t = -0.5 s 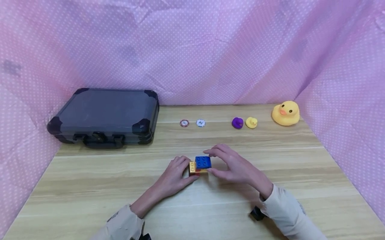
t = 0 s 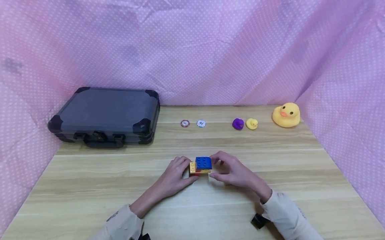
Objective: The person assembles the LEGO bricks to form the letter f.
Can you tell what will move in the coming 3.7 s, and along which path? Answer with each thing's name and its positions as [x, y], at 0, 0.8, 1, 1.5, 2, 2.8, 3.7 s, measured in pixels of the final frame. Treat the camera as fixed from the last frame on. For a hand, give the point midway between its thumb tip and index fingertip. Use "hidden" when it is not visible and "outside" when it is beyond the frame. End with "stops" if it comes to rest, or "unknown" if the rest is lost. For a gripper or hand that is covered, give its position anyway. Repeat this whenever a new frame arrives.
red, yellow and blue LEGO assembly: [201, 166] [201, 166] [201, 166] [200, 161] [200, 157] stops
left hand: [195, 174] [190, 168] [189, 169] [189, 165] [190, 161] [191, 156] [191, 156]
right hand: [208, 170] [207, 171] [208, 171] [208, 168] [207, 163] [206, 157] [205, 157]

